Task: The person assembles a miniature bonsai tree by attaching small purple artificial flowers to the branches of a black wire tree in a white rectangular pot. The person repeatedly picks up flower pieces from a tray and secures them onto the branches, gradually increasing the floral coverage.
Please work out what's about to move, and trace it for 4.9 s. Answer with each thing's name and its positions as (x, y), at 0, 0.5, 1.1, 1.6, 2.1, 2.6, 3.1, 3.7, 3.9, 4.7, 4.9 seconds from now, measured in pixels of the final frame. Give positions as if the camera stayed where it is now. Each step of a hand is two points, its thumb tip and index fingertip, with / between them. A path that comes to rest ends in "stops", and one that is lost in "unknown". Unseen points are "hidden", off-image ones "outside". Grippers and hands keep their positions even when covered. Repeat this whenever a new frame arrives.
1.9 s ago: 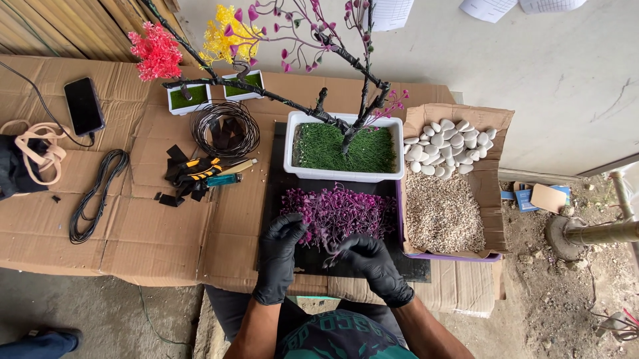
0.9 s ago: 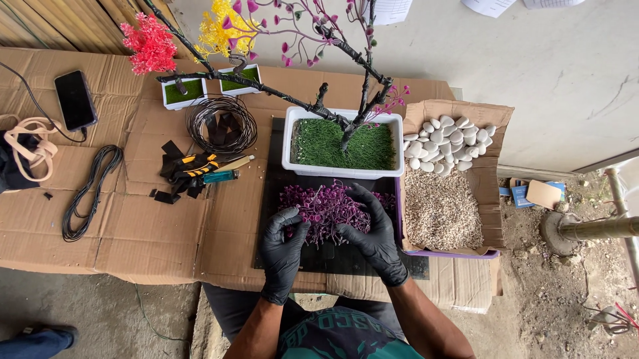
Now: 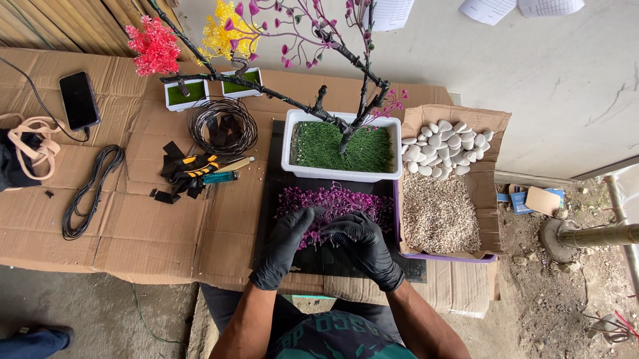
purple flower sprig: hidden (293, 210) (277, 198) hidden hidden hidden (283, 135) (255, 89) (272, 63) (291, 59) (291, 61)
purple flower sprig: hidden hidden (332, 230) (335, 246) (332, 256) (325, 158) (327, 143) (366, 101) (362, 101) stops
left hand: (317, 205)/(320, 203) (296, 213)/(297, 207) (283, 208)/(278, 195) (298, 212)/(303, 206) (310, 220)/(315, 215) (322, 209)/(317, 188) (319, 145)/(321, 139) (306, 78)/(298, 73) (319, 63)/(306, 55) (317, 56)/(336, 55) (322, 54)/(331, 50)
right hand: (328, 233)/(325, 228) (330, 243)/(326, 238) (343, 224)/(345, 205) (335, 220)/(329, 219) (327, 232)/(325, 237) (349, 196)/(349, 198) (338, 149)/(338, 145) (381, 78)/(390, 61) (377, 71)/(386, 61) (376, 66)/(380, 60) (377, 63)/(380, 58)

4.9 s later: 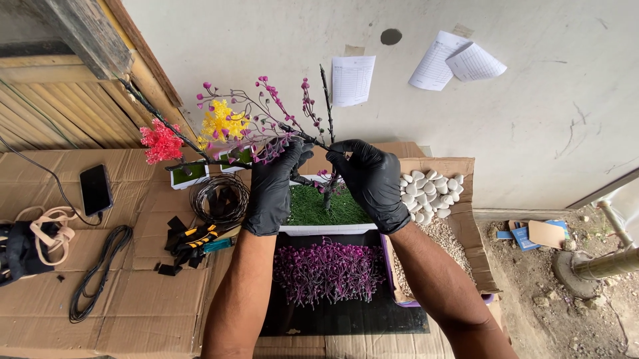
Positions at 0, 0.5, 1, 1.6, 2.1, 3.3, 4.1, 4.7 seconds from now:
purple flower sprig: (270, 149) (270, 145) (268, 145) (268, 145) (269, 144) (274, 151) (269, 149) (254, 152)
purple flower sprig: (323, 179) (323, 178) (323, 178) (322, 178) (324, 178) (325, 178) (331, 177) (337, 222)
left hand: (293, 142)/(303, 135) (293, 140)/(307, 139) (282, 135)/(303, 135) (293, 141)/(303, 135) (295, 140)/(306, 136) (286, 140)/(299, 139) (292, 168)/(295, 150) (318, 245)/(309, 230)
right hand: (333, 148)/(333, 146) (333, 149)/(334, 146) (332, 149)/(334, 147) (332, 149)/(334, 147) (333, 147)/(335, 146) (331, 147)/(333, 146) (330, 154)/(336, 146) (350, 187)/(354, 179)

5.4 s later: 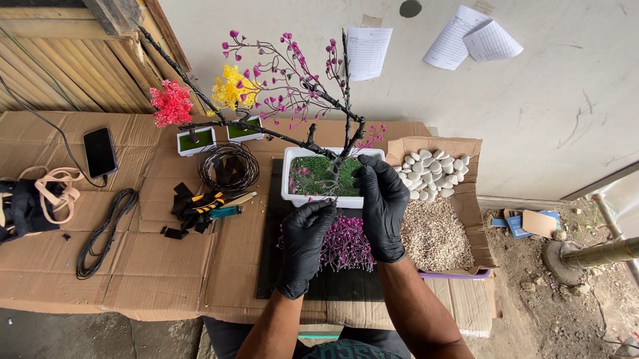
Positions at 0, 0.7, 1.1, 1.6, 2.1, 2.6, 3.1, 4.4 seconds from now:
purple flower sprig: (318, 182) (311, 192) (311, 157) (314, 130) (306, 112) (302, 114) stops
left hand: (336, 211)/(331, 203) (332, 199)/(326, 192) (327, 165)/(322, 160) (323, 130)/(312, 116) (325, 116)/(319, 115) stops
right hand: (362, 165)/(359, 156) (327, 195)/(332, 182) (327, 169)/(334, 161) (339, 111)/(338, 108) (329, 97)/(331, 94) (329, 104)/(327, 100) (329, 104)/(326, 101) (324, 112)/(323, 110)

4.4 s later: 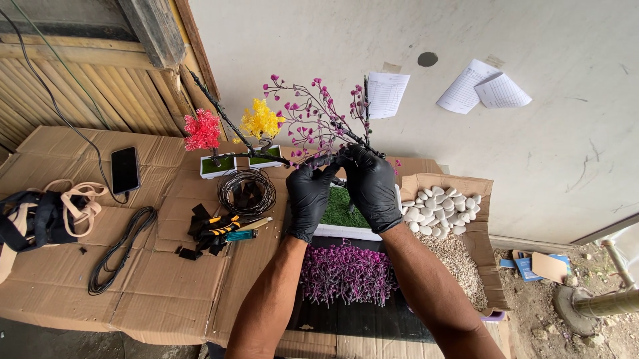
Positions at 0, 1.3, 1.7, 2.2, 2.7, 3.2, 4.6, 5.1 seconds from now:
purple flower sprig: (318, 161) (314, 166) (311, 170) (312, 176) stops
left hand: (340, 162)/(335, 159) (320, 172)/(310, 164) (315, 183)/(299, 171) (301, 227)/(291, 214) (285, 288)/(275, 271) (313, 314)/(304, 305) (315, 296)/(313, 291) (318, 284)/(311, 277)
right hand: (343, 160)/(342, 159) (355, 196)/(358, 191) (363, 227)/(366, 222) (371, 295)/(372, 294) (342, 331)/(339, 317) (353, 349)/(350, 329) (369, 303)/(369, 298) (354, 281)/(356, 274)

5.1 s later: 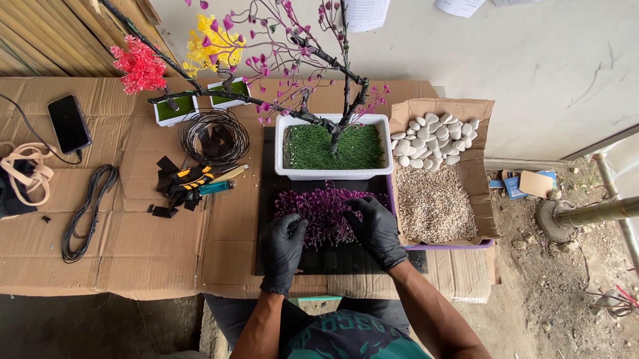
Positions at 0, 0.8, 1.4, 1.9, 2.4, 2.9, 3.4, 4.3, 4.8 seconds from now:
purple flower sprig: hidden (322, 202) (336, 169) (332, 174) (326, 181) (261, 175) (267, 154) (258, 122) (259, 116)
left hand: (304, 220)/(296, 213) (298, 223)/(297, 216) (296, 209)/(301, 190) (317, 214)/(313, 203) (320, 216)/(314, 208) (280, 205)/(277, 198) (286, 180)/(286, 176) (237, 139)/(243, 143) (236, 132)/(245, 143)
right hand: (342, 214)/(343, 206) (323, 209)/(323, 208) (339, 181)/(341, 184) (332, 188)/(337, 189) (328, 193)/(331, 196) (327, 206)/(327, 206) (357, 228)/(355, 226) (361, 238)/(358, 237) (357, 240)/(354, 240)

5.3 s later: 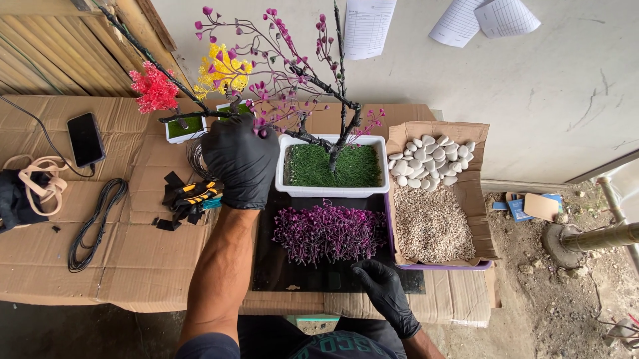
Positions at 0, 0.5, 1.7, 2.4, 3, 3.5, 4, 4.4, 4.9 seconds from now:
purple flower sprig: (264, 124) (270, 127) (269, 124) (271, 126) (276, 128) (277, 133) stops
left hand: (262, 130)/(252, 129) (275, 127)/(274, 127) (284, 121)/(290, 113) (288, 120)/(296, 117) (299, 123)/(306, 123) (298, 125)/(306, 127) (295, 130)/(302, 134) (296, 133)/(303, 137) (296, 135)/(302, 141)
right hand: (355, 270)/(352, 269) (354, 270)/(349, 269) (351, 269)/(347, 268) (337, 243)/(335, 240) (307, 135)/(307, 124) (304, 131)/(305, 126) stops

